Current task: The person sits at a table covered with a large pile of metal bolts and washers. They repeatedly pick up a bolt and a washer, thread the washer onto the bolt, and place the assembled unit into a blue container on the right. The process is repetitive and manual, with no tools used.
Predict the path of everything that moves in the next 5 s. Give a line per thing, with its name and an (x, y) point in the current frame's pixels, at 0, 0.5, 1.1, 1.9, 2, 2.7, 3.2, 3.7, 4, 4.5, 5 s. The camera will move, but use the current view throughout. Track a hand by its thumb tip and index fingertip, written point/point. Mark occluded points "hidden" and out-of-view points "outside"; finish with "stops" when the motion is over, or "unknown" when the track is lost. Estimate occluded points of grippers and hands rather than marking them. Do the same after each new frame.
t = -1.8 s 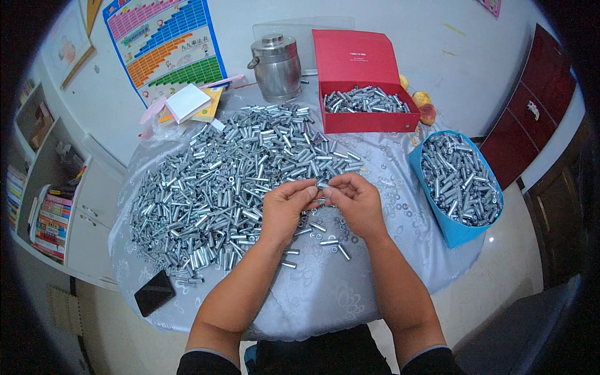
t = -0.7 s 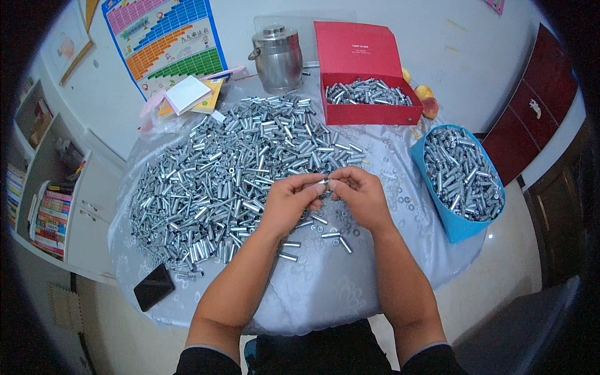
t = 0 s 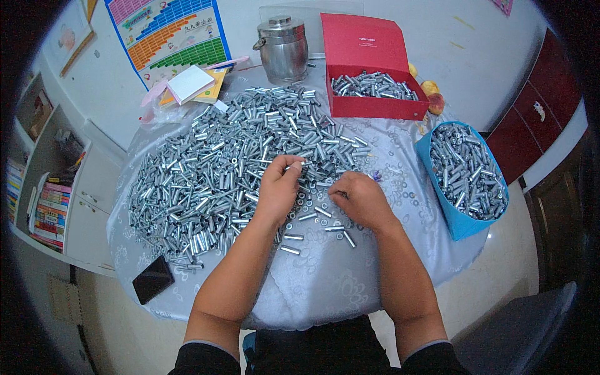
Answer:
silver expansion bolt with sleeve: (301, 164) (311, 171) (323, 180) (321, 179) (318, 176) (316, 174) (319, 179) (300, 163) (301, 164) (307, 167) (308, 167)
left hand: (299, 164)/(303, 162) (310, 171)/(316, 170) (316, 176)/(323, 177) (313, 175)/(320, 176) (308, 172)/(315, 171) (309, 172)/(314, 172) (310, 173)/(317, 175) (290, 159)/(297, 159) (291, 160)/(299, 162) (299, 165)/(305, 167) (300, 165)/(306, 168)
right hand: (336, 197)/(335, 194) (343, 215)/(339, 209) (337, 178)/(335, 177) (329, 184)/(330, 177) (334, 184)/(335, 179) (339, 175)/(338, 176) (332, 175)/(331, 175) (336, 185)/(336, 179) (324, 199)/(324, 192) (327, 196)/(333, 193) (332, 202)/(329, 197)

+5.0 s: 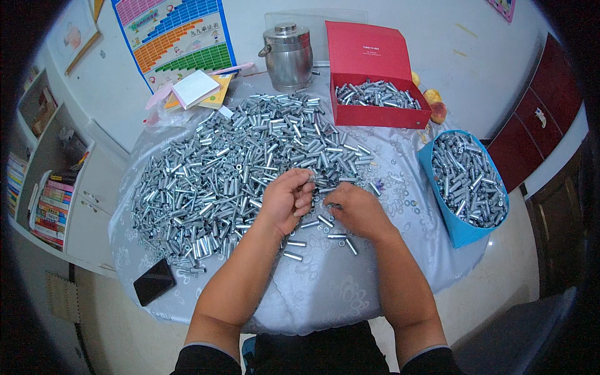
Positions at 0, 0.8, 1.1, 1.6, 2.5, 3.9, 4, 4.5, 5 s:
silver expansion bolt with sleeve: (312, 174) (320, 182) (320, 183) (320, 183) stops
left hand: (304, 173)/(310, 175) (310, 177)/(317, 179) (312, 179)/(318, 180) (313, 180)/(318, 180) (315, 183)/(319, 181) (312, 184)/(314, 183) stops
right hand: (335, 209)/(332, 205) (333, 188)/(334, 181) (334, 188)/(335, 177) (331, 190)/(333, 179) (328, 195)/(333, 192) (329, 195)/(336, 196) (326, 191)/(330, 193) (328, 191)/(330, 192) (327, 191)/(330, 197)

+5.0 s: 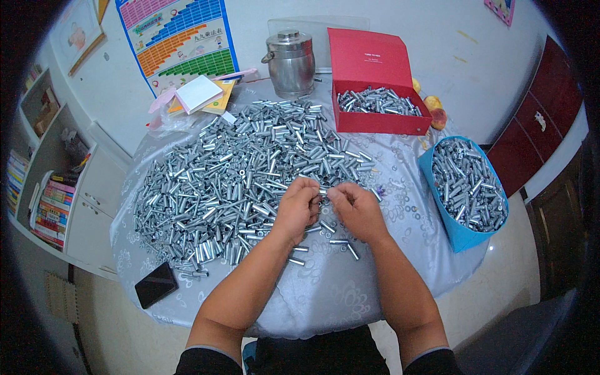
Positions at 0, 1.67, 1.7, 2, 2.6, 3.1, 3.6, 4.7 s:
silver expansion bolt with sleeve: (322, 191) (336, 187) (333, 184) (366, 192) (475, 210) (464, 213) hidden hidden
silver metal sleeve: hidden hidden hidden hidden hidden hidden (327, 223) (279, 189)
left hand: (316, 190)/(317, 188) (322, 188)/(324, 182) (321, 186)/(323, 180) (341, 197)/(344, 192) (434, 217)/(447, 201) (341, 213)/(345, 205) (322, 227)/(324, 219) (280, 194)/(276, 175)
right hand: (331, 194)/(334, 200) (339, 189)/(340, 184) (338, 188)/(339, 183) (368, 198)/(372, 193) (476, 206)/(483, 204) (457, 203)/(462, 198) (344, 183)/(350, 185) (314, 212)/(317, 206)

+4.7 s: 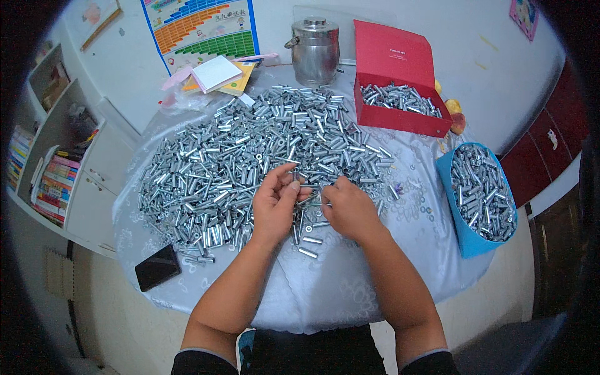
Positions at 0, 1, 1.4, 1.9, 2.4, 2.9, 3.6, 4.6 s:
silver metal sleeve: (295, 180) (303, 185) (306, 183) (309, 184) (310, 183) (307, 193) (314, 192) (315, 191)
silver threaded bolt: hidden (339, 188) (328, 186) (328, 187) (334, 184) (335, 183) (330, 190) (322, 197)
left hand: (295, 184)/(293, 165) (299, 183)/(301, 175) (299, 183)/(300, 177) (303, 186)/(304, 179) (301, 186)/(304, 179) (305, 188)/(307, 175) (303, 188)/(302, 180) (301, 184)/(312, 180)
right hand: (328, 207)/(331, 201) (346, 186)/(344, 180) (343, 189)/(341, 184) (342, 189)/(339, 186) (351, 183)/(340, 180) (354, 180)/(342, 180) (344, 188)/(336, 187) (327, 205)/(333, 203)

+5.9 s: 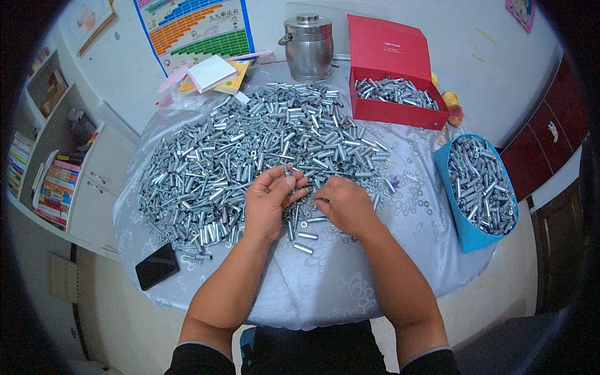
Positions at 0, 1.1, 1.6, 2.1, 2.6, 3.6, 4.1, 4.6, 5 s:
silver metal sleeve: (290, 181) (288, 178) (288, 177) (291, 177) (295, 178) (297, 178) (297, 179) (315, 193) (315, 197)
silver threaded bolt: (287, 172) (286, 171) (286, 170) (290, 170) (295, 171) (297, 172) (298, 172) (321, 187) (321, 193)
left hand: (290, 178)/(290, 168) (291, 179)/(290, 167) (290, 180)/(289, 167) (292, 180)/(291, 166) (294, 183)/(294, 167) (297, 184)/(296, 168) (298, 185)/(297, 169) (314, 200)/(318, 184) (315, 201)/(318, 191)
right hand: (320, 204)/(320, 199) (316, 196)/(317, 188) (323, 195)/(324, 184) (325, 190)/(325, 183) (327, 194)/(323, 183) (328, 196)/(323, 189) (330, 193)/(331, 185) (335, 179)/(333, 178) (333, 186)/(331, 185)

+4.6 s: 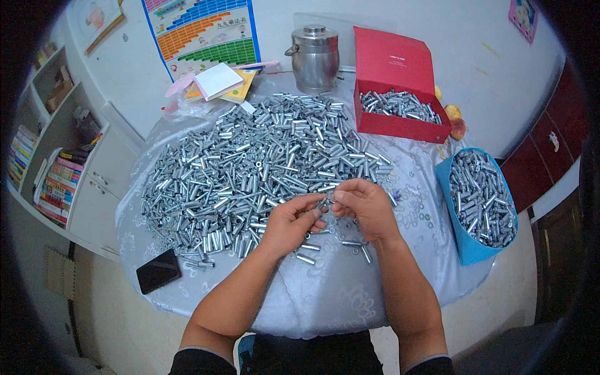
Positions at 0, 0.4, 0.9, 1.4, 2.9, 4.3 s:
silver metal sleeve: (319, 205) (319, 209) (318, 203) (309, 196) (318, 203) (317, 203)
silver threaded bolt: (325, 200) (325, 205) (325, 198) (313, 191) (325, 198) (326, 200)
left hand: (318, 212)/(322, 197) (319, 213)/(322, 203) (316, 212)/(321, 194) (307, 203)/(311, 187) (317, 210)/(318, 194) (311, 210)/(316, 200)
right hand: (339, 192)/(337, 191) (337, 199)/(335, 197) (333, 204)/(332, 202) (332, 214)/(331, 212) (332, 201)/(332, 200) (334, 203)/(332, 194)

